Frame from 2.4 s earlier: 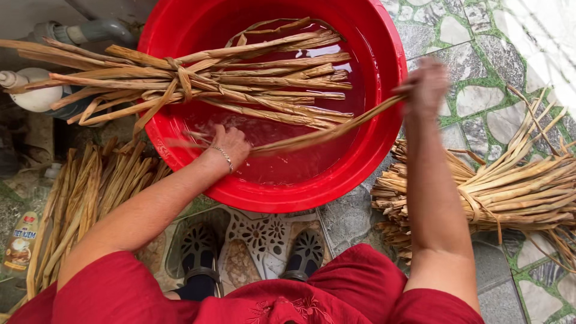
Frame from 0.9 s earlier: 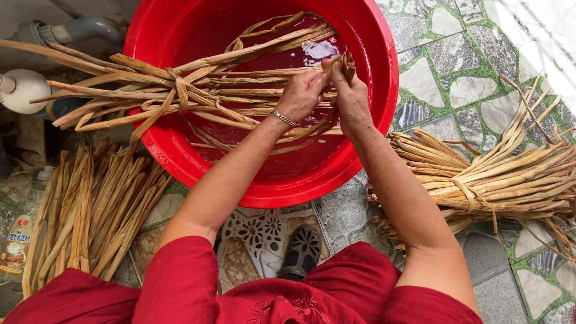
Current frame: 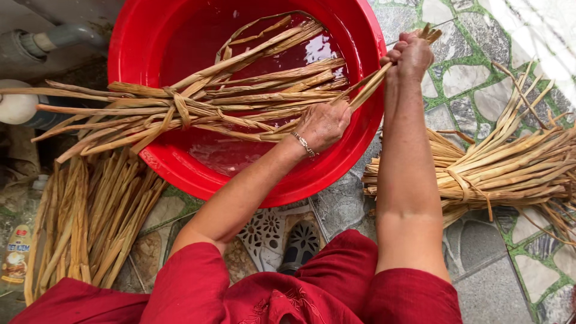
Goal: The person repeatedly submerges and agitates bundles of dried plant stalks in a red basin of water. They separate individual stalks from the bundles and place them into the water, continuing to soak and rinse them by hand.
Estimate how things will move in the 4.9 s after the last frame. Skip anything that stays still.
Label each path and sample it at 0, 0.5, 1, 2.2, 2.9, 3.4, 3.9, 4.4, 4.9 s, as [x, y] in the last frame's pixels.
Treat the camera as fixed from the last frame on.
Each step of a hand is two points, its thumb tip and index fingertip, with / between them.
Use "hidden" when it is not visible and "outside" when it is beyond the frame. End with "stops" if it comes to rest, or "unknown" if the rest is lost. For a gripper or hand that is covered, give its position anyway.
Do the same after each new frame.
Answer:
tied bundle of dried stalks: [191, 108] [191, 108] [191, 108] [191, 108] [163, 94] [181, 115] stops
loose handful of dried stalks: [364, 92] [366, 106] [376, 110] hidden [358, 128] [331, 115] [326, 114] [325, 104] [358, 117]
left hand: [348, 112]/[341, 116] [326, 157]/[320, 159] [294, 198]/[288, 196] [254, 138]/[257, 136] [225, 98]/[232, 90] [270, 123]/[274, 114] [319, 80]/[321, 93] [314, 77]/[314, 92] [272, 103]/[274, 97]
right hand: [404, 44]/[401, 39] [433, 61]/[431, 54] [501, 78]/[487, 76] unknown

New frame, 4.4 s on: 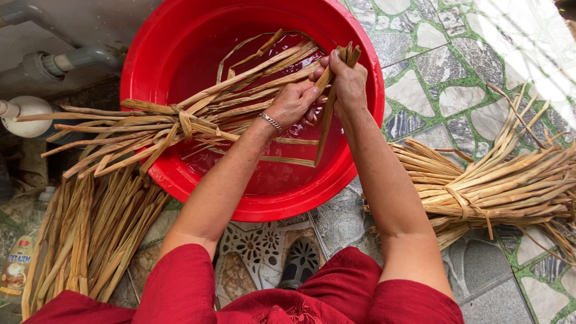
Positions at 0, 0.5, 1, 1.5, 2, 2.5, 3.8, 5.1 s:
tied bundle of dried stalks: [196, 119] [196, 119] [196, 119] [196, 119] [196, 119] [196, 119] [196, 119] [230, 152]
loose handful of dried stalks: [328, 112] [360, 125] [317, 112] [310, 109] [311, 113] [307, 126] [325, 117] [367, 113]
left hand: [317, 87]/[317, 102] [277, 111]/[278, 106] [269, 90]/[271, 79] [278, 107]/[276, 106] [286, 124]/[283, 129] [292, 133]/[290, 123] [311, 105]/[313, 108] [299, 164]/[293, 169]
right hand: [335, 51]/[329, 57] [344, 84]/[347, 75] [307, 120]/[299, 105] [300, 111]/[301, 109] [305, 113]/[310, 116] [299, 129]/[302, 125] [326, 78]/[313, 79] [435, 70]/[435, 70]

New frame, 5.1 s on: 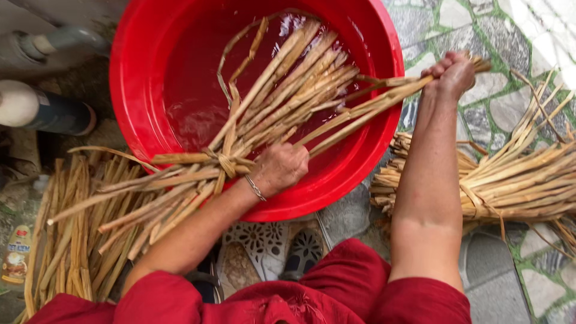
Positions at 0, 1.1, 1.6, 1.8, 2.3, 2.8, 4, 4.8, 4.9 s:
tied bundle of dried stalks: [232, 153] [215, 160] [237, 152] [219, 138] [202, 146] stops
loose handful of dried stalks: [378, 103] [417, 131] [457, 161] [456, 160] [411, 138] [407, 130] [336, 104] [393, 100] [404, 102]
left hand: [304, 157]/[297, 162] [253, 198]/[248, 199] [242, 191]/[236, 190] [229, 167]/[229, 165] [240, 154]/[237, 154] [284, 122]/[284, 129] [333, 72]/[330, 78] [283, 166]/[279, 167] [273, 166]/[268, 166]
right hand: [454, 58]/[454, 58] outside/[568, 130] unknown

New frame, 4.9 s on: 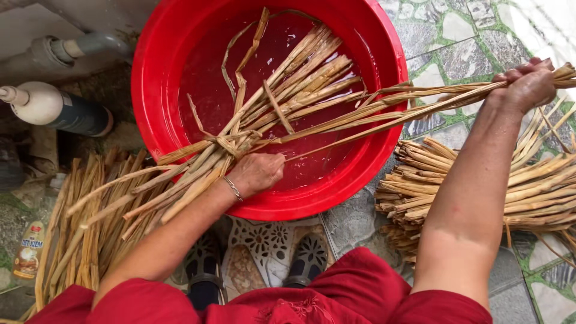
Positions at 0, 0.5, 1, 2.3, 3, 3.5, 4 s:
tied bundle of dried stalks: [236, 140] [236, 140] [200, 112] [248, 156] [248, 156] [248, 156] [207, 136]
loose handful of dried stalks: [409, 103] [398, 90] [337, 130] [363, 86] [362, 85] [379, 97] [398, 96]
left hand: [282, 164]/[277, 164] [231, 139]/[231, 136] [235, 82]/[234, 72] [357, 62]/[349, 65] [342, 103]/[336, 108] [320, 154]/[312, 156] [227, 162]/[227, 164]
right hand: [536, 67]/[533, 65] [479, 47]/[464, 52] [284, 153]/[279, 156] [379, 42]/[365, 36] [392, 34]/[383, 44] [449, 54]/[452, 54] [568, 62]/[553, 68]

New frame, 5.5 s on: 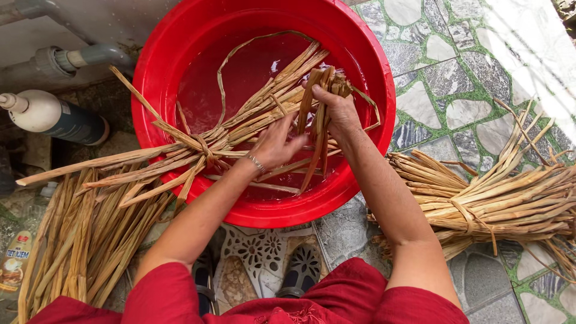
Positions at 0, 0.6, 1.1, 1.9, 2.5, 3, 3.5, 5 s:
tied bundle of dried stalks: [216, 142] [216, 142] [216, 142] [246, 166] [188, 112] [188, 121] stops
loose handful of dried stalks: [320, 121] [333, 106] [350, 108] [382, 116] [371, 112] [362, 109] [320, 130] [377, 45]
left hand: [305, 138]/[296, 111] [325, 95]/[322, 103] [316, 132]/[312, 137] [271, 182]/[266, 184] [194, 136]/[198, 135] [280, 151]/[284, 104] [266, 162]/[277, 150] [368, 113]/[371, 57]
right hand: [315, 87]/[316, 77] [348, 60]/[343, 64] [395, 51]/[388, 56] [481, 82]/[481, 81] unknown

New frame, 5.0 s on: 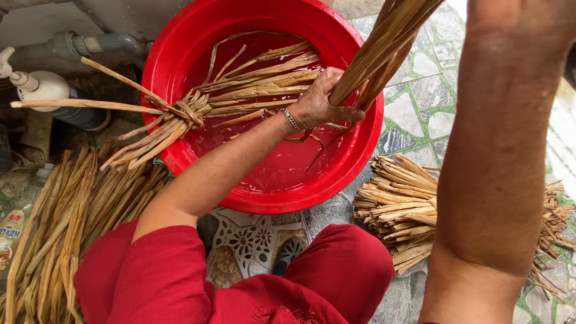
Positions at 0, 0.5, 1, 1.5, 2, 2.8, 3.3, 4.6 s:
loose handful of dried stalks: [373, 59] [191, 67] outside [96, 272] hidden hidden hidden hidden
single dried stalk: hidden hidden hidden hidden hidden [302, 140] [310, 112] [346, 135]

